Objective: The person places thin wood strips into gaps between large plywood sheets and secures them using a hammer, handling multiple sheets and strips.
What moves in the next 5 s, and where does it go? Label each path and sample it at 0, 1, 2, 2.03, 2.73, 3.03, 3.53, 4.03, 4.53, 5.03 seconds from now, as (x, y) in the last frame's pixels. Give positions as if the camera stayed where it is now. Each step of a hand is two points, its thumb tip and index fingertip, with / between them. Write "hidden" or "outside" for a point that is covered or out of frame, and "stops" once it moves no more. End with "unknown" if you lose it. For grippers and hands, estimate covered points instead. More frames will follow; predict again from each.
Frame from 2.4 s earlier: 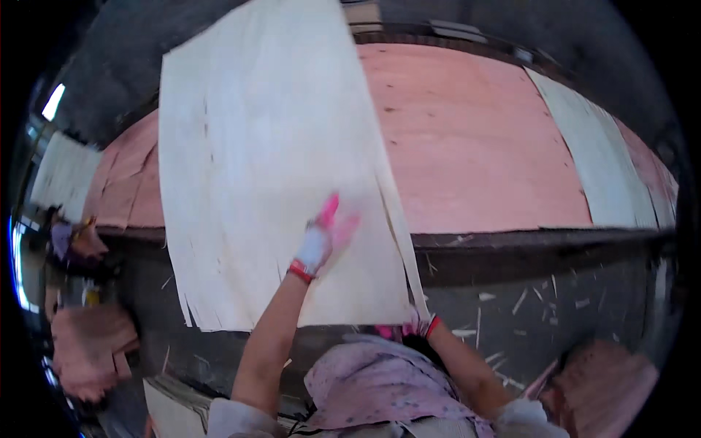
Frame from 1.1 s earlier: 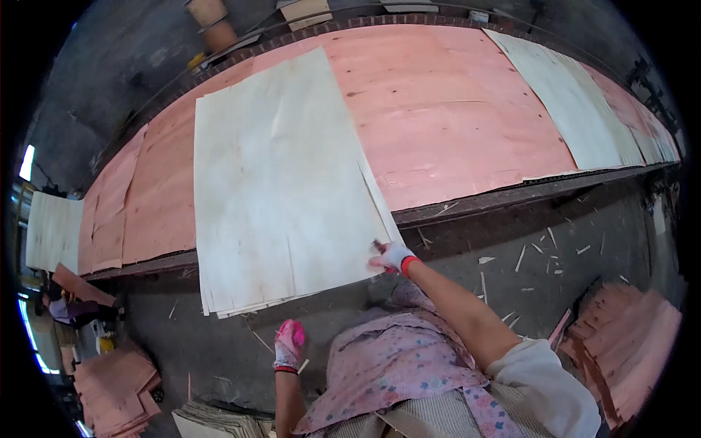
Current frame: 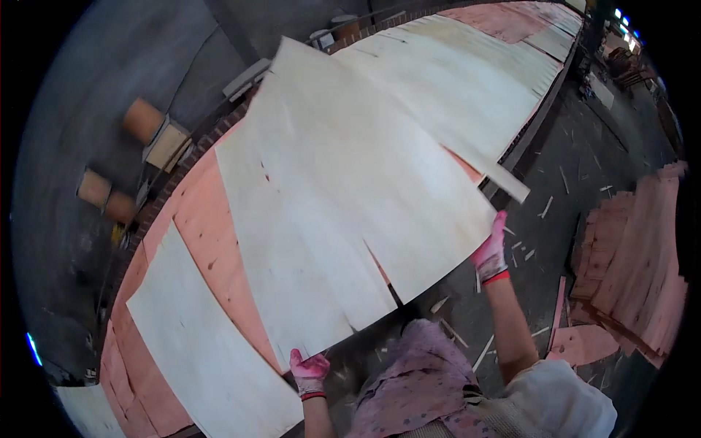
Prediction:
pale veneer sheet: (350, 208) (351, 168) (342, 177) (340, 178) (265, 233) stops
pale veneer sheet: (208, 345) (208, 345) (208, 345) (208, 345) (208, 345) (202, 359) (212, 333) (219, 304) (220, 301) (220, 288)
slim dark hand tool: hidden hidden (466, 208) (465, 208) (342, 345) (286, 391) (250, 385) (326, 321) (330, 308) (337, 300)
left hand: (291, 352)/(304, 341) (318, 305)/(328, 309) (337, 315)/(355, 316) (336, 321)/(351, 322) (302, 429)/(310, 424) outside (230, 428)/(236, 416) (221, 392)/(228, 382) (214, 386)/(226, 383) (226, 379)/(235, 377)
right hand: (498, 216)/(472, 207) (458, 199)/(454, 201) (453, 204)/(452, 211) (449, 204)/(451, 213) (312, 374)/(318, 370) (282, 405)/(292, 396) (242, 398)/(258, 396) (302, 325)/(312, 321) (311, 309)/(316, 304) (319, 297)/(327, 292)

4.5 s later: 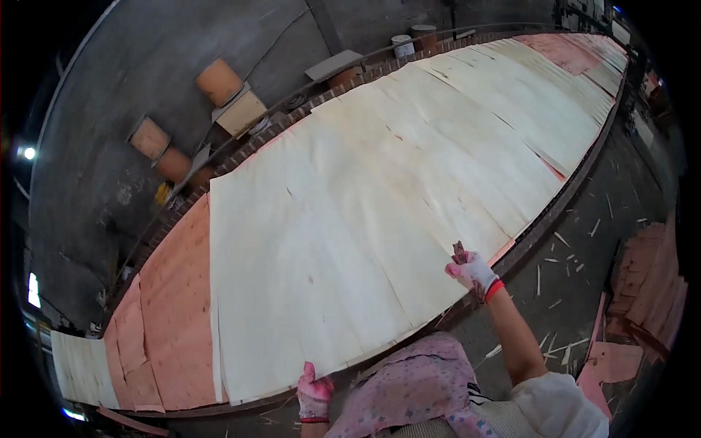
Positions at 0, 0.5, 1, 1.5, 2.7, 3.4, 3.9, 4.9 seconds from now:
pale veneer sheet: (318, 257) (314, 247) (304, 249) (309, 244) (189, 325) (182, 322) (181, 325) (197, 330)
slim dark hand tool: (464, 266) (453, 267) (421, 279) (471, 253) (270, 370) (273, 374) (276, 368) (354, 394)
left hand: (300, 356)/(315, 353) (311, 348)/(321, 348) (314, 349)/(320, 348) (300, 365)/(310, 360) (192, 402)/(198, 401) (185, 394)/(192, 395) (204, 398)/(205, 396) (256, 371)/(254, 361)
right hand: (446, 266)/(448, 262) (438, 262)/(442, 260) (403, 286)/(411, 273) (457, 260)/(454, 252) (258, 367)/(263, 367) (262, 369)/(267, 366) (272, 365)/(281, 362) (340, 399)/(350, 402)

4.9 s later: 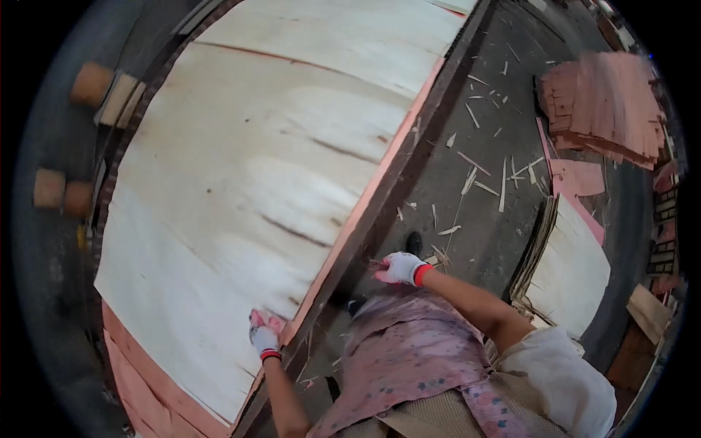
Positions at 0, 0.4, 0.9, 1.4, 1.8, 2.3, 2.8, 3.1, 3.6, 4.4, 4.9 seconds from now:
slim dark hand tool: (381, 265) (464, 189) (485, 134) (485, 58) (470, 21) (414, 1) (426, 11) (451, 25) (464, 13) (459, 23) (539, 84)
left hand: (263, 324)/(254, 314) (368, 184)/(356, 159) (371, 176)/(361, 157) (394, 50)/(378, 36) (417, 28)/(406, 19) (396, 4)/outside (398, 3)/outside (398, 2)/outside outside (441, 21)/(439, 12) (442, 22)/(434, 20)
right hand: (373, 279)/(382, 278) (460, 196)/(461, 201) (479, 129)/(477, 131) (480, 49)/(475, 53) (462, 15)/(459, 20) outside/(416, 5) (419, 9)/(424, 14) (452, 25)/(452, 29) (461, 13)/(462, 14) (459, 25)/(460, 27) (529, 75)/(529, 79)

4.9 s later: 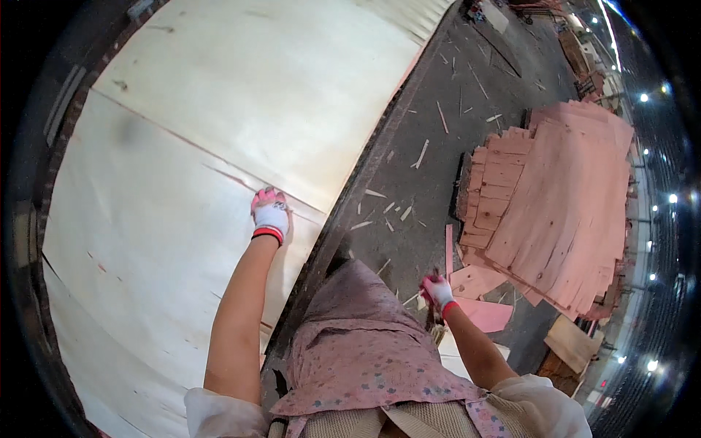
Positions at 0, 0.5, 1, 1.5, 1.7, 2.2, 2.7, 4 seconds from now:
pink veneer sheet: (564, 208) (564, 208) (564, 208) (564, 208) (564, 208) (563, 207) (562, 207) (551, 156)
slim dark hand tool: (433, 298) (447, 310) (476, 269) (524, 229) (566, 240) (590, 267) (586, 272) (574, 251)
left hand: (286, 210)/(278, 196) (232, 187)/(234, 183) (246, 189)/(244, 183) (421, 101)/(421, 104) (489, 133)/(488, 132) (481, 144)/(475, 141) (489, 141)/(486, 138) (570, 163)/(566, 165)
right hand: (424, 279)/(424, 279) (451, 293)/(449, 293) (480, 254)/(476, 255) (526, 225)/(522, 227) (566, 235)/(566, 238) (589, 264)/(589, 269) (585, 268)/(584, 275) (568, 245)/(571, 245)

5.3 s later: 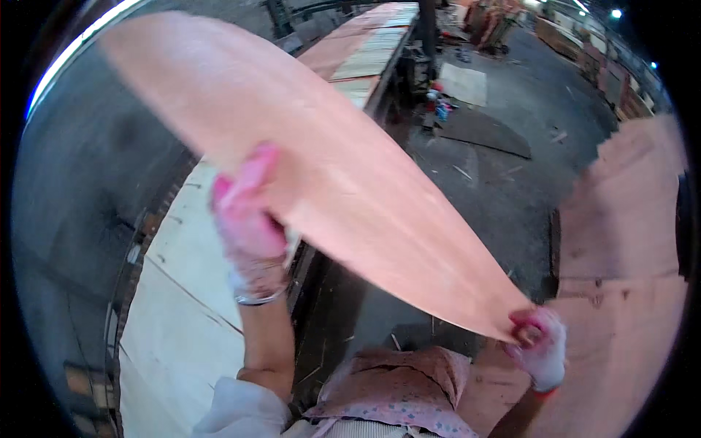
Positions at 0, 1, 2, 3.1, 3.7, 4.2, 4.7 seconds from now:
pink veneer sheet: (323, 175) (238, 207) (241, 142) (232, 164) (200, 195) stops
slim dark hand tool: (529, 334) (342, 226) (274, 123) (299, 146) (325, 146) (293, 243) (342, 265)
left hand: (276, 188)/(274, 163) (246, 254)/(253, 252) (223, 243)/(233, 243) (239, 225)/(243, 231) (283, 257)/(294, 259) (402, 362)/(402, 362) (515, 377)/(516, 370)
right hand: (506, 347)/(518, 322) (326, 223)/(329, 224) (269, 122)/(271, 123) (292, 137)/(295, 139) (309, 144)/(316, 146) (293, 244)/(288, 241) (343, 279)/(346, 274)

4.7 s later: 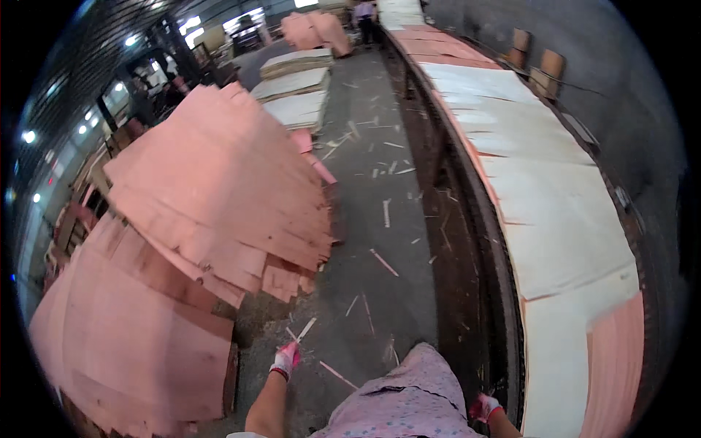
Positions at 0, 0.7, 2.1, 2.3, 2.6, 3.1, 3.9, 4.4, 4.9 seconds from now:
pink veneer sheet: (219, 175) (219, 175) (221, 152) (249, 135) (278, 118) (296, 111) (265, 152) (295, 138) (506, 77)
slim dark hand tool: (482, 405) (402, 277) hidden hidden hidden hidden hidden (377, 99) (526, 129)
left hand: (297, 345)/(297, 351) (180, 229)/(179, 229) (208, 193)/(194, 183) (207, 191)/(197, 176) (207, 185)/(197, 171) (211, 183)/(197, 169) (250, 165)/(257, 177) (291, 114)/(300, 118) (445, 31)/(457, 35)
right hand: (477, 395)/(476, 400) (396, 259)/(398, 261) (243, 171)/(247, 170) (259, 160)/(261, 158) (284, 141)/(289, 139) (323, 125)/(329, 124) (324, 122)/(324, 113) (373, 99)/(376, 92) (522, 122)/(522, 122)

